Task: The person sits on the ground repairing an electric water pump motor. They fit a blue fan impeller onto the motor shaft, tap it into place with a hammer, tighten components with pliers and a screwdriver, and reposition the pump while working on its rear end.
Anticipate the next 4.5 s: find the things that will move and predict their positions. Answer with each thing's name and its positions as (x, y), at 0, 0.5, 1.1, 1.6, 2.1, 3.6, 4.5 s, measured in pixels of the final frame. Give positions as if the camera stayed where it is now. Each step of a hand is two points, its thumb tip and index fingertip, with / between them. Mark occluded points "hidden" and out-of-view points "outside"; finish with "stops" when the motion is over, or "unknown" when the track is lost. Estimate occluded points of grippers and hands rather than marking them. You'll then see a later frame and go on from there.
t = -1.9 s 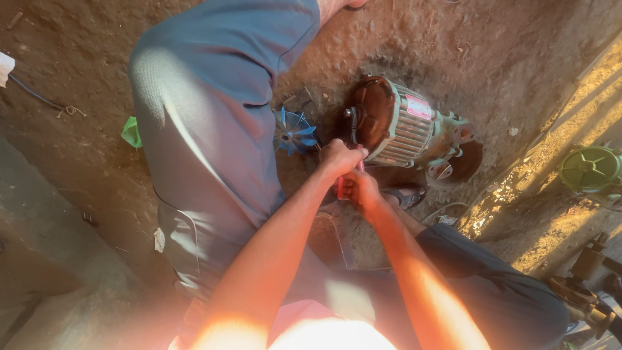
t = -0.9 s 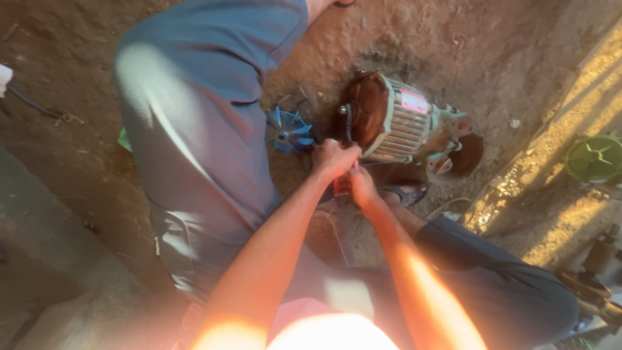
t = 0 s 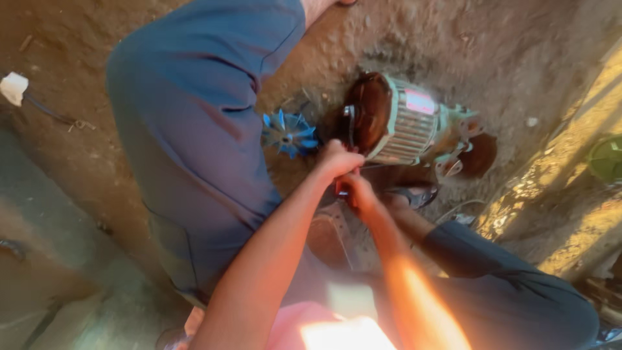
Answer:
red-handled pliers: (350, 154) (351, 157) (358, 155) (360, 187) (368, 206) (374, 177) (374, 177)
left hand: (359, 161)/(352, 159) (359, 163)/(350, 158) (377, 144)/(364, 156) (344, 111)/(330, 109) (321, 107)/(318, 100) (316, 171)/(314, 164) (315, 110)/(306, 107)
right hand: (342, 175)/(336, 175) (352, 170)/(338, 179) (358, 162)/(350, 174) (357, 205)/(351, 197) (360, 221)/(355, 212) (321, 164)/(324, 157) (330, 173)/(329, 170)

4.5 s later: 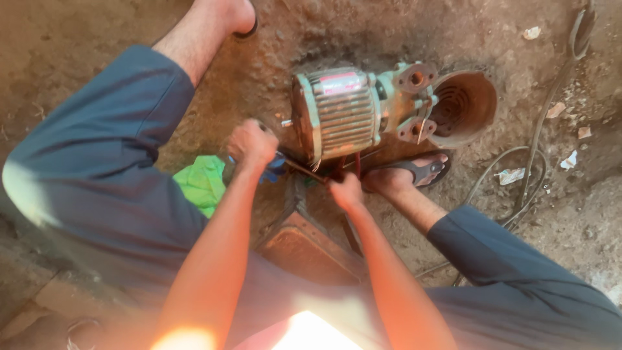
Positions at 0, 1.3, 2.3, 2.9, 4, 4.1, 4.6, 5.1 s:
left hand: (273, 130)/(266, 130) (265, 68)/(265, 69) (328, 69)/(318, 65) (335, 70)/(321, 66) (287, 126)/(286, 119) (290, 126)/(286, 116) (300, 123)/(300, 119) (304, 125)/(304, 123)
right hand: (327, 179)/(329, 176) (383, 163)/(386, 159) (401, 170)/(411, 155) (405, 147)/(414, 140) (311, 131)/(306, 121) (300, 129)/(293, 120) (304, 132)/(303, 121) (306, 130)/(307, 118)

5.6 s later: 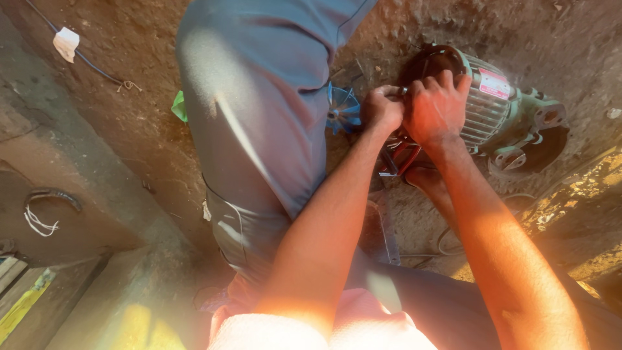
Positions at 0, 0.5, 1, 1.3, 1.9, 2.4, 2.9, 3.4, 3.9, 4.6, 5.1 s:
left hand: (405, 96)/(403, 91) (402, 88)/(401, 86) (392, 83)/(394, 83) (400, 86)/(401, 78) (388, 80)/(384, 85) (389, 86)/(382, 76) (403, 93)/(398, 83) (400, 90)/(403, 82) (402, 92)/(401, 88) (396, 94)/(397, 90) (401, 86)/(405, 79)
right hand: (409, 103)/(418, 95) (407, 103)/(417, 95) (404, 102)/(413, 93) (416, 111)/(419, 102) (430, 110)/(434, 106) (413, 101)/(419, 91) (414, 98)/(422, 93) (411, 98)/(418, 91) (405, 103)/(413, 89) (402, 105)/(410, 88) (407, 94)/(413, 82)

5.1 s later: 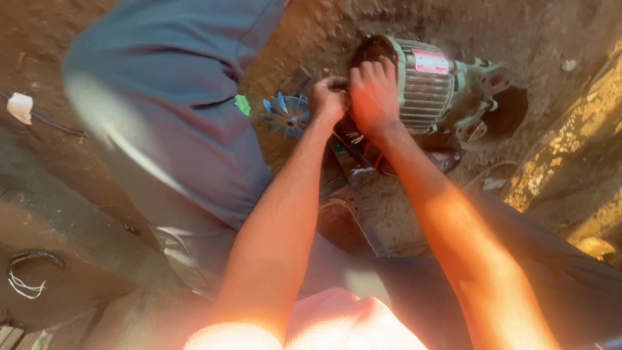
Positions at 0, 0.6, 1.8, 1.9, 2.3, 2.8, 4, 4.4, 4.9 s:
thin metal cotter pin: (474, 132) (474, 132) (488, 110) hidden hidden hidden hidden hidden hidden
left hand: (350, 82)/(352, 74) (322, 72)/(321, 64) (323, 69)/(321, 64) (330, 76)/(326, 70) (353, 91)/(355, 91) (357, 89)/(359, 88) (350, 94)/(341, 77) (350, 91)/(343, 79) (352, 90)/(349, 86)
right hand: (356, 88)/(358, 75) (390, 169)/(383, 163) (488, 109)/(492, 104) (456, 107)/(456, 105) (370, 95)/(368, 89) (373, 96)/(370, 87) (367, 90)/(371, 84) (367, 96)/(374, 89) (364, 101)/(371, 91)

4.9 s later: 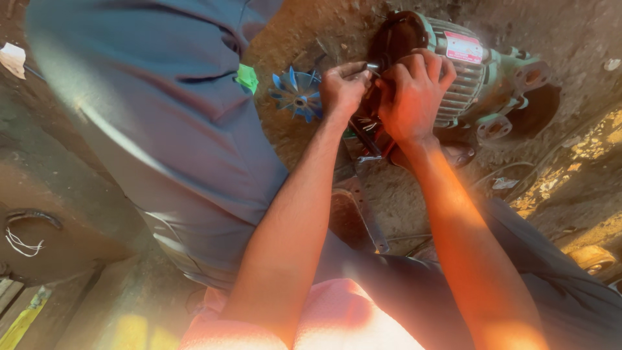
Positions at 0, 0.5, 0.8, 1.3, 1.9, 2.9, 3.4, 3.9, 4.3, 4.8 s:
blue fan impeller: (298, 96) (298, 96) (298, 96) (298, 96) (298, 96) (332, 98) (349, 99) (466, 129) (481, 198) (470, 147)
thin metal cotter pin: hidden hidden hidden hidden hidden (505, 147) (543, 146) (502, 119) (468, 124) (476, 108)
left hand: (369, 70)/(366, 64) (365, 72)/(367, 67) (364, 70)/(367, 67) (369, 64)/(373, 45) (363, 67)/(368, 52) unknown
right hand: (381, 84)/(391, 74) (376, 86)/(387, 78) (378, 84)/(388, 77) (376, 74)/(385, 62) (385, 89)/(389, 74) (511, 163)/(514, 162) (541, 163)/(543, 158) (504, 139)/(498, 130) (474, 145)/(464, 133) (472, 127)/(474, 129)

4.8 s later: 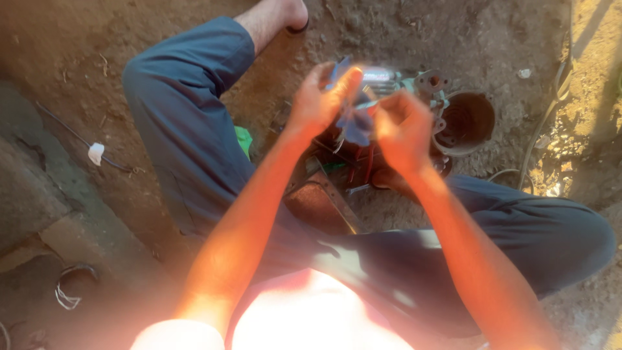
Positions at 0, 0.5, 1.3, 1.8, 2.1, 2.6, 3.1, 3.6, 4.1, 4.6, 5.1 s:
blue fan impeller: (351, 102) (359, 99) (314, 106) (315, 111) (316, 110) (313, 112) (313, 114) stops
thin metal cotter pin: (371, 97) (383, 98) (408, 102) (406, 103) (404, 103) (401, 109) (402, 112) (404, 110) (407, 112) (407, 112) (407, 118)
left hand: (355, 77)/(336, 66) (348, 116)/(347, 97) (310, 109)/(306, 100) (310, 115)/(309, 105) (313, 115)/(310, 105) (307, 116)/(308, 106) (306, 118)/(308, 110) (305, 120)/(306, 112) stops
right hand: (377, 111)/(378, 111) (380, 106)/(384, 107) (407, 111)/(406, 111) (405, 112)/(405, 111) (405, 112)/(405, 110) (401, 118)/(402, 116) (401, 120)/(403, 118) (402, 119)/(404, 116) (406, 120)/(407, 117) (408, 122)/(408, 120) (408, 125)/(407, 122)

